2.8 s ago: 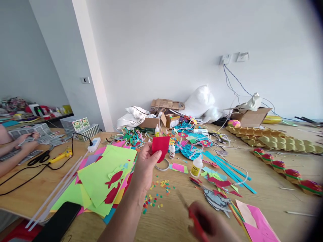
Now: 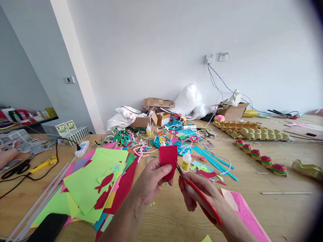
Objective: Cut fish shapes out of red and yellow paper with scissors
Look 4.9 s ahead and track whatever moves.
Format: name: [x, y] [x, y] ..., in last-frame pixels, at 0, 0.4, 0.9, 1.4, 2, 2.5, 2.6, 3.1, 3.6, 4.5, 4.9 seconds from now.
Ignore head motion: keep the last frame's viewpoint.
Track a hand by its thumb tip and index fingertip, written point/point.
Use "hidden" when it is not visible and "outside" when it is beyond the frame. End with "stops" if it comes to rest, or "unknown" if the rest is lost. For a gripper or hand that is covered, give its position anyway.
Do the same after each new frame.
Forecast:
red-handled scissors: [192, 189] [191, 191] [192, 190] [193, 189] [189, 191] [184, 189] stops
left hand: [174, 166]/[173, 167] [175, 165]/[173, 169] [176, 166]/[176, 168] [179, 168]/[179, 168] [178, 166]/[181, 165] [174, 164]/[175, 168] [174, 163]/[174, 167] [172, 162]/[170, 168] [174, 162]/[170, 170] [175, 163]/[174, 169] [174, 163]/[174, 168]
right hand: [181, 182]/[186, 194] [182, 183]/[187, 199] [183, 182]/[188, 198] [185, 184]/[188, 198] [181, 183]/[183, 196] [177, 180]/[179, 194] [177, 180]/[178, 193] stops

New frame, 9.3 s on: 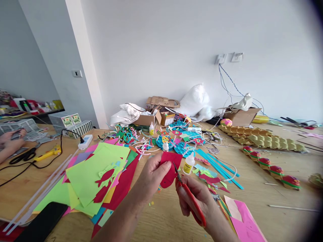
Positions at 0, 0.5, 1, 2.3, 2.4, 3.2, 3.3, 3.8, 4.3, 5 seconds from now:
red paper fish piece: [171, 167] [170, 168] [169, 169] [176, 176] [178, 176] [180, 177] stops
red-handled scissors: [186, 190] [186, 190] [185, 190] [186, 201] [186, 201] [186, 203] stops
left hand: [172, 161]/[175, 166] [171, 161]/[172, 166] [171, 160]/[172, 165] [176, 166]/[173, 169] [177, 167]/[176, 170] [177, 166]/[174, 174] [177, 166]/[174, 174] [176, 166]/[174, 174] [177, 165]/[175, 174] [175, 164]/[174, 175]
right hand: [177, 184]/[180, 196] [175, 185]/[182, 197] [174, 185]/[182, 198] [179, 185]/[175, 200] [182, 186]/[175, 198] stops

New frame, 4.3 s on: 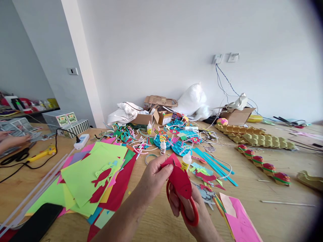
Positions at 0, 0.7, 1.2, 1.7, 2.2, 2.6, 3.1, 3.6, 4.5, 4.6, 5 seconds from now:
red paper fish piece: [178, 177] [177, 178] [178, 181] [175, 182] [172, 185] [173, 186] [168, 188] [163, 191] [160, 181] [162, 183] [161, 191]
red-handled scissors: [182, 201] [181, 203] [184, 206] [188, 201] [188, 197] [188, 196] [186, 194] [185, 195] [187, 193] [188, 193] [191, 199]
left hand: [174, 164]/[172, 172] [172, 162]/[171, 173] [175, 164]/[175, 174] [172, 163]/[173, 174] [171, 166]/[168, 175] [173, 167]/[169, 176] [168, 168]/[165, 177] [167, 172]/[162, 179] [168, 168]/[167, 174] [169, 167]/[168, 174] [171, 176]/[170, 183]
right hand: [177, 185]/[170, 195] [177, 184]/[170, 195] [176, 185]/[174, 200] [175, 185]/[171, 196] [175, 185]/[172, 194] [176, 186]/[172, 195] [175, 186]/[175, 198] [175, 189]/[179, 200] [176, 187]/[181, 197] [177, 186]/[181, 196] [178, 193]/[183, 202]

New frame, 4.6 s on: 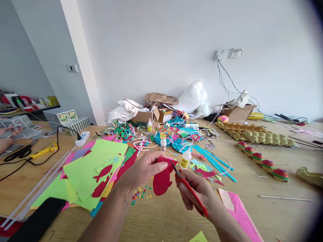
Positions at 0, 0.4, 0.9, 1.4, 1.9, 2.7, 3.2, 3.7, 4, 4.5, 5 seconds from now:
red paper fish piece: [162, 177] [162, 185] [170, 196] [165, 182] [163, 178] [163, 177] [172, 155] [161, 155] [157, 153] [152, 151] [153, 151]
red-handled scissors: [187, 188] [190, 193] [202, 218] [184, 202] [173, 199] [198, 164] [198, 156] [187, 160] [185, 168] [178, 186] [179, 184]
left hand: [169, 163]/[168, 169] [171, 171]/[170, 178] [181, 189]/[176, 192] [175, 171]/[171, 175] [172, 166]/[169, 172] [175, 173]/[172, 169] [153, 144]/[160, 148] [173, 158]/[173, 161] [166, 155]/[164, 164] [163, 151]/[166, 156] [166, 153]/[168, 158]
right hand: [177, 180]/[181, 191] [178, 187]/[183, 196] [191, 206]/[198, 223] [188, 206]/[183, 201] [173, 197]/[173, 199] [186, 164]/[190, 166] [183, 155]/[189, 155] [172, 157]/[179, 157] [176, 159]/[178, 166] [165, 179]/[171, 189] [166, 177]/[173, 187]

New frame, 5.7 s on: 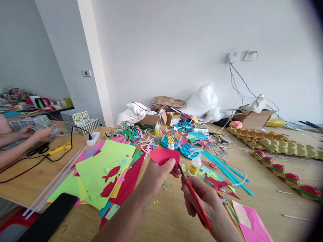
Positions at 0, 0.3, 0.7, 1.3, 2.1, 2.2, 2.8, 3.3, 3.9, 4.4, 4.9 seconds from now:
red paper fish piece: [165, 157] [165, 156] [165, 157] [165, 157] [166, 157] [166, 157] [166, 157] [163, 155] [182, 170] [183, 172] [179, 194]
red-handled scissors: [191, 192] [192, 193] [193, 194] [192, 194] [192, 192] [192, 192] [192, 192] [194, 194] [213, 180] [211, 180] [209, 184]
left hand: [177, 159]/[179, 164] [177, 159]/[179, 165] [177, 159]/[181, 164] [177, 159]/[180, 165] [177, 160]/[180, 165] [177, 160]/[180, 165] [178, 160]/[180, 165] [175, 157]/[177, 162] [192, 174]/[194, 178] [175, 155]/[183, 158] [190, 185]/[193, 188]
right hand: [177, 184]/[185, 196] [177, 184]/[185, 195] [179, 185]/[188, 196] [178, 186]/[187, 197] [177, 185]/[188, 198] [177, 185]/[187, 197] [178, 184]/[189, 199] [180, 186]/[190, 198] [197, 176]/[201, 173] [196, 177]/[203, 175] [194, 184]/[199, 180]

